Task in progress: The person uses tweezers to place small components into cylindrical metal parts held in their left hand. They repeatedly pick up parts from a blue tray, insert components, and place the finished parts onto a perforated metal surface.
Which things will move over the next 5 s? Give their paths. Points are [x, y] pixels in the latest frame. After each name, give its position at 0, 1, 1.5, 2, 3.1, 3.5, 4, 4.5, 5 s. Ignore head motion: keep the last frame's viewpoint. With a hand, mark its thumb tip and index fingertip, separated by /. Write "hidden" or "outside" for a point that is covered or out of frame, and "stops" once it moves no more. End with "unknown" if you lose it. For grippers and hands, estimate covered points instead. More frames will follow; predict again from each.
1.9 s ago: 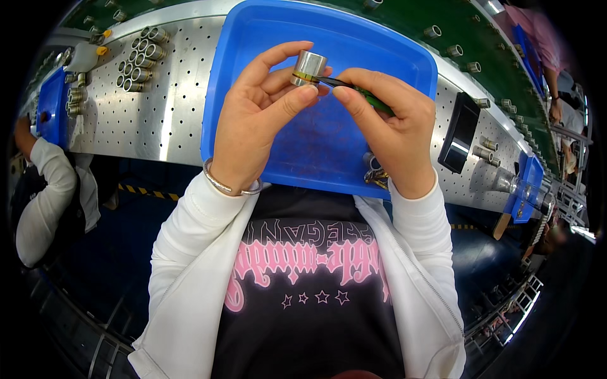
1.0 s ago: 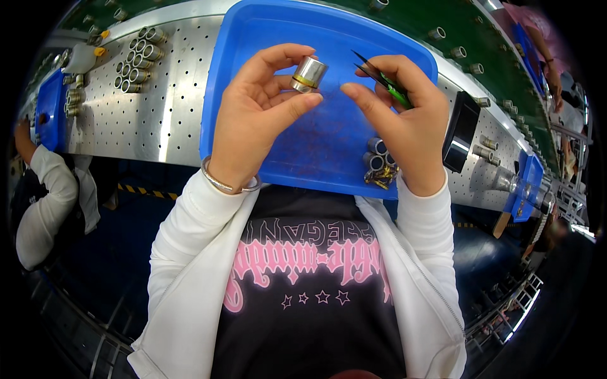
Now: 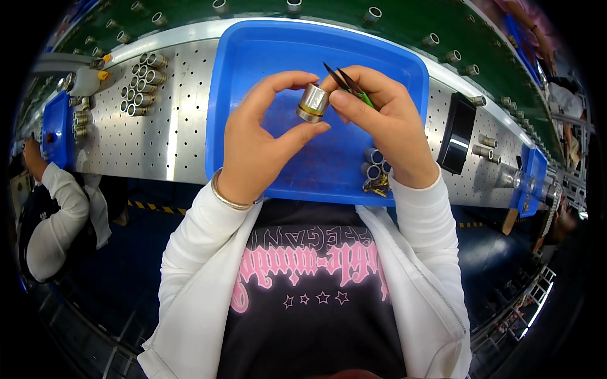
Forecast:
green-handled black snips: [353, 89] [389, 67] [360, 79] [439, 44] [350, 85] [301, 117] [387, 103] [378, 122] [368, 112]
metal cylinder with yellow band: [313, 102] [351, 77] [324, 94] [420, 36] [436, 44] stops
metal cylinder with yellow band: hidden outside outside outside [308, 90] [302, 93] [294, 96] [296, 90] [343, 128]
left hand: [319, 125]/[310, 82] [321, 130]/[315, 74] [329, 124]/[320, 79] [316, 144]/[326, 109] [308, 119]/[309, 75] [302, 123]/[301, 68] [286, 105]/[295, 74] [290, 99]/[293, 69] [326, 137]/[333, 82]
right hand: [333, 99]/[324, 94] [375, 71]/[360, 72] [344, 91]/[328, 91] [424, 38]/[426, 36] [330, 94]/[327, 87] [314, 116]/[303, 100] [346, 104]/[345, 104] [341, 125]/[344, 119] [351, 117]/[349, 98]

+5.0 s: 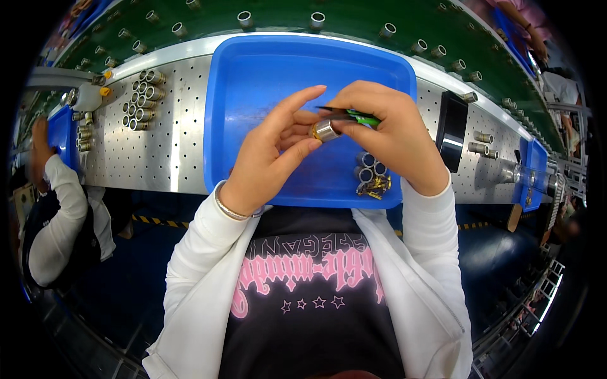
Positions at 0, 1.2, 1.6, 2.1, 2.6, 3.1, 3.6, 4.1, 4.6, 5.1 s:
green-handled black snips: [354, 116] [382, 58] [445, 81] [439, 96] [336, 105] [336, 113] [338, 108] [343, 108] [353, 102] [355, 111]
metal cylinder with yellow band: [324, 131] [319, 119] [292, 99] [295, 107] [276, 97] [282, 103] [282, 102] [288, 103] [292, 103] [297, 110]
left hand: [316, 142]/[318, 90] [313, 135]/[311, 91] [289, 110]/[290, 79] [295, 120]/[293, 84] [276, 107]/[276, 76] [286, 114]/[279, 80] [285, 113]/[280, 78] [287, 108]/[287, 80] [295, 115]/[293, 82] [298, 121]/[304, 89]
right hand: [338, 122]/[334, 104] [355, 57]/[355, 62] [418, 71]/[408, 73] [395, 86]/[384, 73] [318, 115]/[322, 94] [318, 117]/[320, 106] [319, 116]/[323, 101] [324, 113]/[324, 96] [326, 103]/[326, 91] [335, 110]/[335, 99]

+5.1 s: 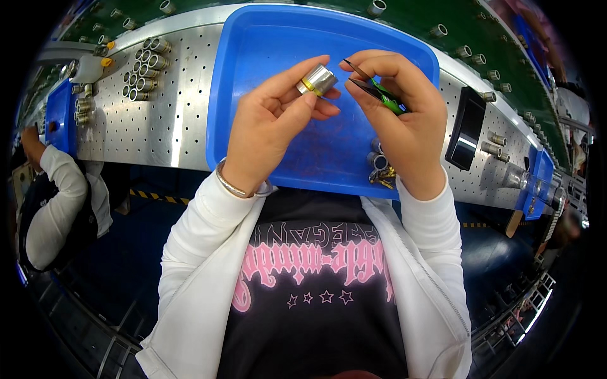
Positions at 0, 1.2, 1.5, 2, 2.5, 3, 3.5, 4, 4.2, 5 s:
green-handled black snips: [378, 91] [365, 95] [373, 85] [436, 30] outside outside [321, 105] [369, 90] [387, 88] [398, 88]
metal cylinder with yellow band: [317, 82] [307, 73] [324, 80] [423, 22] [428, 24] [435, 28] [446, 35] stops
metal cylinder with yellow band: hidden hidden hidden outside outside [353, 11] [334, 41] [310, 84] [304, 79] [330, 92]
left hand: [314, 95]/[323, 63] [316, 87]/[308, 49] [324, 100]/[320, 59] [305, 97]/[313, 100] [306, 105]/[313, 81] [284, 80]/[288, 57] [308, 111]/[310, 68] [291, 88]/[302, 61] [287, 86]/[297, 59] [318, 107]/[316, 50]
right hand: [356, 88]/[358, 76] [342, 93]/[345, 82] [346, 86]/[347, 71] [427, 24]/[430, 25] outside [368, 4]/[365, 3] [320, 104]/[314, 86] [330, 92]/[330, 89] [343, 91]/[344, 87] [366, 91]/[363, 66]

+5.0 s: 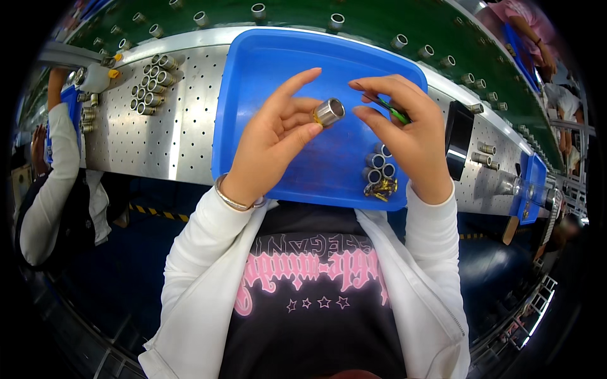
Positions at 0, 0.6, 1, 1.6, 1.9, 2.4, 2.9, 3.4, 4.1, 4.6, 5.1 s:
green-handled black snips: [389, 108] [385, 111] [378, 117] [357, 107] [354, 112] [359, 109] [355, 110] [367, 109] [375, 119] [353, 116] [353, 118]
metal cylinder with yellow band: [328, 113] [320, 105] [319, 105] [306, 94] [309, 96] [309, 98] [307, 99] [314, 104] [318, 112] [302, 95] [308, 102]
left hand: [318, 126]/[316, 75] [312, 114]/[316, 84] [315, 119]/[316, 85] [303, 106]/[302, 75] [306, 111]/[301, 74] [306, 110]/[304, 77] [301, 106]/[303, 79] [299, 106]/[311, 83] [317, 124]/[324, 90] [307, 110]/[303, 76] [313, 116]/[307, 78]
right hand: [360, 112]/[357, 89] [363, 115]/[370, 105] [358, 125]/[361, 109] [341, 113]/[343, 93] [338, 117]/[341, 103] [336, 118]/[344, 102] [346, 115]/[342, 101] [345, 111]/[345, 94] [361, 120]/[360, 100] [338, 123]/[343, 102] [336, 121]/[338, 108]

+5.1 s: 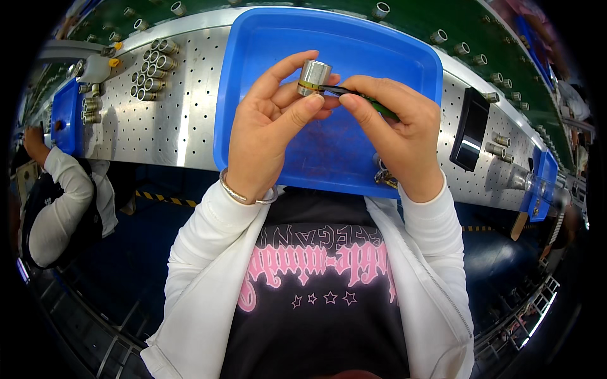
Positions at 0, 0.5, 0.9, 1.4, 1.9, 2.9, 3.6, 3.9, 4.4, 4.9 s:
green-handled black snips: [363, 99] [380, 90] [434, 23] outside [357, 76] [387, 108] [373, 98] [397, 90] [385, 100] [382, 84]
metal cylinder with yellow band: [313, 79] [333, 98] [414, 21] [420, 23] [433, 28] stops
metal cylinder with yellow band: hidden hidden outside outside [318, 81] [311, 85] [345, 114] [328, 95] [327, 93] [317, 83]
left hand: [319, 95]/[313, 55] [333, 120]/[327, 72] [319, 109]/[331, 111] [314, 107]/[324, 94] [323, 105]/[320, 61] [304, 94]/[312, 64] [332, 120]/[334, 68] [319, 104]/[322, 72] [322, 107]/[324, 71] [313, 95]/[315, 62]
right hand: [345, 101]/[347, 87] [352, 97]/[357, 86] [420, 20]/[422, 20] outside [338, 78]/[331, 71] [354, 111]/[355, 105] [357, 108]/[355, 88] [372, 95]/[383, 86] [377, 106]/[376, 91] [356, 96]/[366, 69]

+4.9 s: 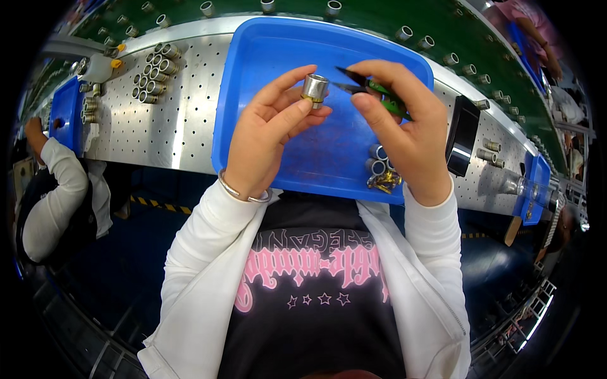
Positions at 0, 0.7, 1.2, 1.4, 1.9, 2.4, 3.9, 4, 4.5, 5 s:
green-handled black snips: [375, 91] [364, 108] [362, 101] [354, 108] [359, 107] [370, 103] [362, 109] stops
metal cylinder with yellow band: [314, 90] [320, 91] [315, 90] [316, 90] [319, 93] [320, 94] [317, 91] [317, 91] [317, 92] [328, 109]
left hand: [310, 102]/[312, 71] [318, 103]/[314, 71] [311, 100]/[312, 71] [309, 100]/[312, 70] [315, 102]/[317, 75] [311, 100]/[319, 73] [321, 106]/[315, 67] [320, 107]/[315, 68] [322, 110]/[315, 68] [326, 127]/[328, 86]
right hand: [350, 102]/[360, 77] [349, 111]/[352, 101] [341, 106]/[349, 90] [331, 116]/[341, 99] [353, 109]/[351, 92] [353, 105]/[351, 88] [345, 113]/[345, 97] [344, 113]/[346, 98] [346, 115]/[348, 100] [339, 111]/[339, 103]

